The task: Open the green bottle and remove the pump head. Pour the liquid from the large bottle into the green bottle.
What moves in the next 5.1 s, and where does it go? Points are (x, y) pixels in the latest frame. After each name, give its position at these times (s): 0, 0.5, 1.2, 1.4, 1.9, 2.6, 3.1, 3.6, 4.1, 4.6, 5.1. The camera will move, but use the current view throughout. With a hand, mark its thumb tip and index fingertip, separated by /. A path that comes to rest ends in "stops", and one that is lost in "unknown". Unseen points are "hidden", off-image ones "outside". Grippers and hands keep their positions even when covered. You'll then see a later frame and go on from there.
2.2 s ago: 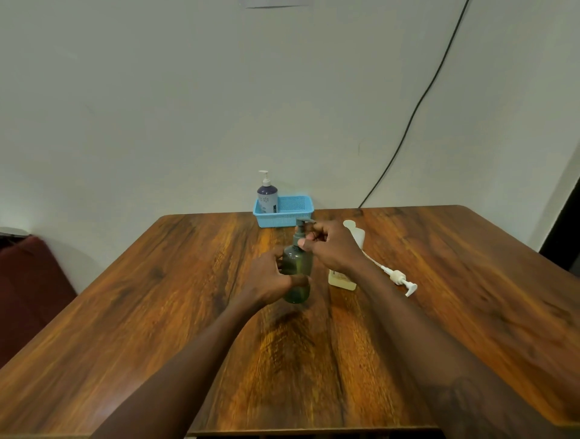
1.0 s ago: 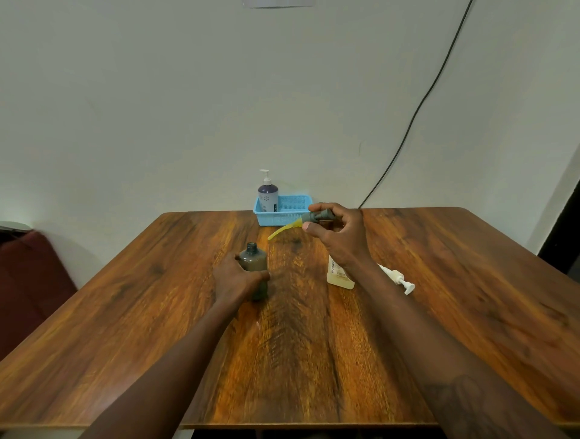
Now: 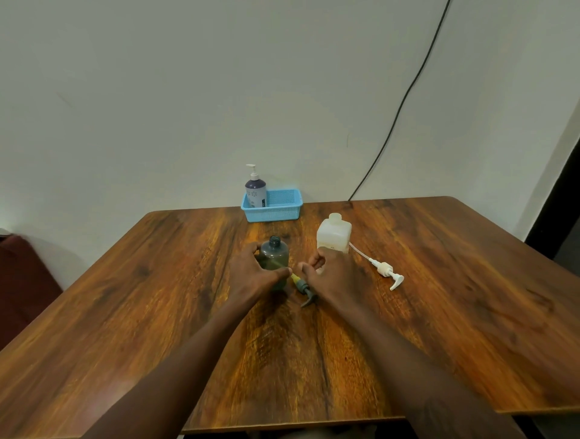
green bottle: (275, 262) (295, 250) (287, 250) (286, 250) (285, 251) (284, 255) (283, 256) stops
large translucent white bottle: (333, 241) (333, 247) (326, 229) (329, 225) (336, 222) stops
left hand: (290, 270)/(267, 246) (313, 258)/(290, 233) (307, 255)/(284, 225) (305, 256)/(283, 226) (303, 257)/(281, 230) (302, 263)/(280, 232) (301, 264)/(280, 233) (303, 265)/(282, 234) (301, 269)/(283, 237) stops
right hand: (302, 265)/(311, 267) (317, 243)/(348, 216) (312, 239)/(332, 205) (313, 236)/(330, 203) (320, 240)/(323, 202) (322, 243)/(316, 207) (325, 243)/(316, 207) stops

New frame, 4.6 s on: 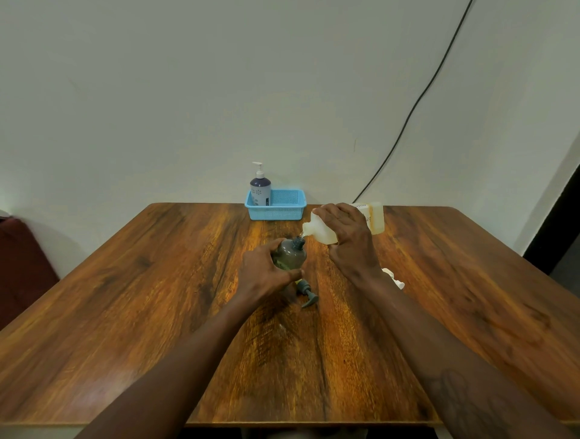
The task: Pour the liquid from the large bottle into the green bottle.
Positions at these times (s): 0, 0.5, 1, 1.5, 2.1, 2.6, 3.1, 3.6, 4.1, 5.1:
right hand: (333, 242)/(322, 207) (332, 244)/(322, 208) (331, 244)/(320, 209) (331, 244)/(320, 211) (331, 244)/(319, 211) (332, 244)/(318, 211) (332, 244)/(317, 212) (332, 244)/(317, 213) (331, 245)/(316, 215) (332, 243)/(312, 216)

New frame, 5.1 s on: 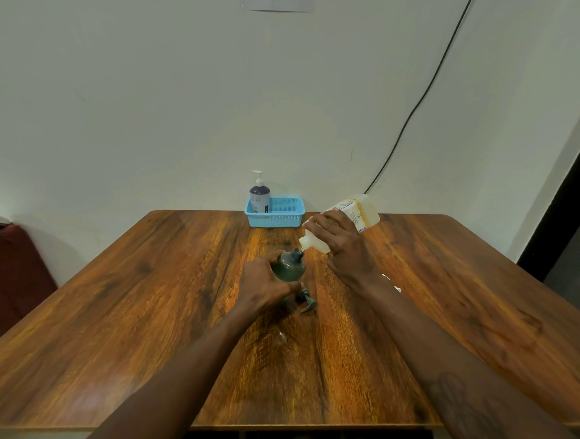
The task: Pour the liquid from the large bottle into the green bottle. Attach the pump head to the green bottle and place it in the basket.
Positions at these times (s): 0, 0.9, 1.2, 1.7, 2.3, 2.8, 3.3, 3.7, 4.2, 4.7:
green bottle: (287, 270) (289, 270) (290, 270) (291, 268) (288, 270) (272, 273) (251, 277) (246, 278) (254, 271) (265, 267)
dark green pump head with yellow tube: (304, 295) (304, 295) (304, 295) (304, 295) (304, 295) (304, 295) (291, 296) (267, 246) (277, 199) (273, 211)
large translucent white bottle: (342, 224) (339, 221) (338, 223) (322, 241) (325, 258) stops
left hand: (303, 283)/(287, 251) (305, 284)/(289, 252) (306, 284)/(290, 252) (307, 277)/(291, 249) (303, 279)/(286, 252) (286, 280)/(269, 253) (267, 285)/(252, 255) (262, 285)/(244, 257) (271, 279)/(251, 252) (284, 272)/(262, 244)
right hand: (330, 250)/(310, 223) (327, 246)/(305, 223) (326, 248)/(305, 225) (309, 255)/(326, 218) (315, 258)/(340, 225) (306, 255)/(298, 242) (296, 300)/(283, 298) (273, 255)/(264, 241) (271, 202)/(277, 188) (267, 219)/(271, 204)

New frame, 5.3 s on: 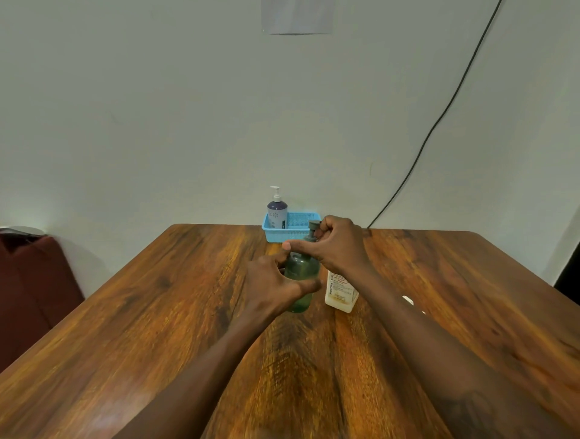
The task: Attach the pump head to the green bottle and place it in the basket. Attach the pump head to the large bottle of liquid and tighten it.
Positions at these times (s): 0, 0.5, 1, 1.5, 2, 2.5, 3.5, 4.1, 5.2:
green bottle: (301, 276) (302, 264) (300, 251) (299, 233) (307, 203) (308, 205) (307, 209) stops
dark green pump head with yellow tube: (312, 234) (308, 220) (305, 209) (301, 196) (311, 172) (309, 182) (307, 195) stops
large translucent white bottle: (343, 285) (343, 285) (343, 285) (343, 285) (343, 285) (343, 285) (343, 285) (344, 277) (334, 267)
white pump head with tube: (409, 300) (409, 300) (409, 300) (409, 300) (409, 300) (409, 300) (409, 300) (409, 300) (378, 241)
left hand: (320, 279)/(299, 251) (324, 262)/(300, 238) (321, 249)/(297, 227) (318, 232)/(295, 214) (327, 199)/(306, 193) (318, 202)/(301, 195) (317, 214)/(302, 207) (350, 275)/(348, 247) (349, 267)/(327, 239)
right hand: (286, 242)/(316, 239) (302, 227)/(307, 209) (299, 215)/(300, 201) (299, 199)/(299, 192) (299, 179)/(308, 162) (306, 180)/(304, 176) (313, 199)/(315, 190) (354, 224)/(346, 215) (371, 243)/(369, 232)

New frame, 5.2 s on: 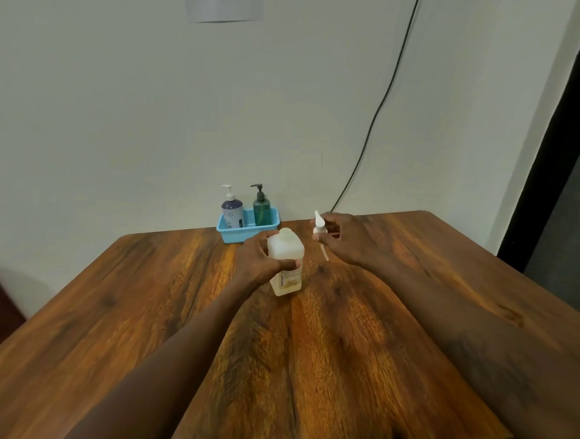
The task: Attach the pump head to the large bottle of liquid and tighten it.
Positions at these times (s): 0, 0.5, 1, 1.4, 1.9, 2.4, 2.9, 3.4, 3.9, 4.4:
large translucent white bottle: (285, 262) (255, 268) (259, 259) (273, 233) (280, 243) (276, 251) (277, 246) (282, 237) (282, 238) (286, 246)
white pump head with tube: (320, 233) (285, 175) (271, 176) (273, 177) (277, 185) (279, 196) (288, 193) (273, 179) (281, 180) (273, 184)
left hand: (298, 261)/(275, 235) (267, 265)/(246, 237) (270, 254)/(246, 227) (286, 219)/(260, 195) (284, 230)/(271, 204) (286, 236)/(270, 210) (294, 230)/(275, 209) (289, 219)/(272, 197) (295, 222)/(275, 197) (287, 228)/(280, 210)
right hand: (317, 235)/(315, 223) (284, 175)/(289, 165) (270, 177)/(276, 166) (272, 183)/(271, 175) (280, 199)/(272, 187) (282, 210)/(276, 201) (269, 203)/(292, 212) (284, 196)/(280, 180) (278, 187)/(284, 180) (276, 201)/(282, 189)

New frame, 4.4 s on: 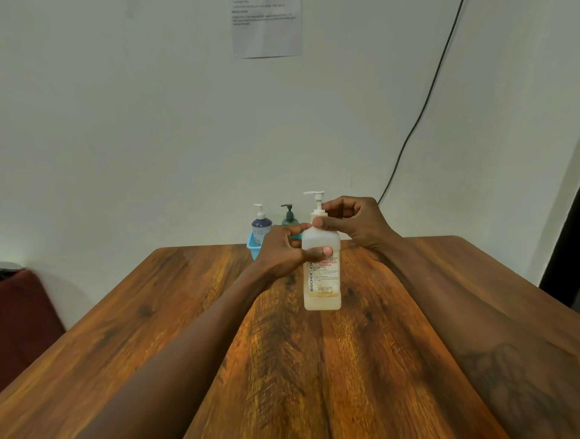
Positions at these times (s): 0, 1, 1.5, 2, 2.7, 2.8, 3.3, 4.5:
large translucent white bottle: (322, 268) (324, 257) (326, 255) (328, 259) (331, 260) (331, 259) (328, 251) (379, 211)
white pump head with tube: (318, 208) (325, 202) (332, 205) (323, 203) (332, 210) (332, 208) (333, 200) (380, 182)
left hand: (326, 250)/(317, 233) (337, 243)/(316, 221) (342, 246)/(324, 219) (335, 241)/(319, 221) (336, 244)/(329, 221) (338, 243)/(329, 220) (343, 237)/(319, 218) (389, 205)/(372, 193)
right hand: (317, 224)/(321, 213) (317, 208)/(319, 203) (317, 211)/(327, 204) (315, 208)/(322, 193) (329, 192)/(323, 181) (325, 191)/(328, 182) (318, 198)/(334, 186) (376, 182)/(379, 186)

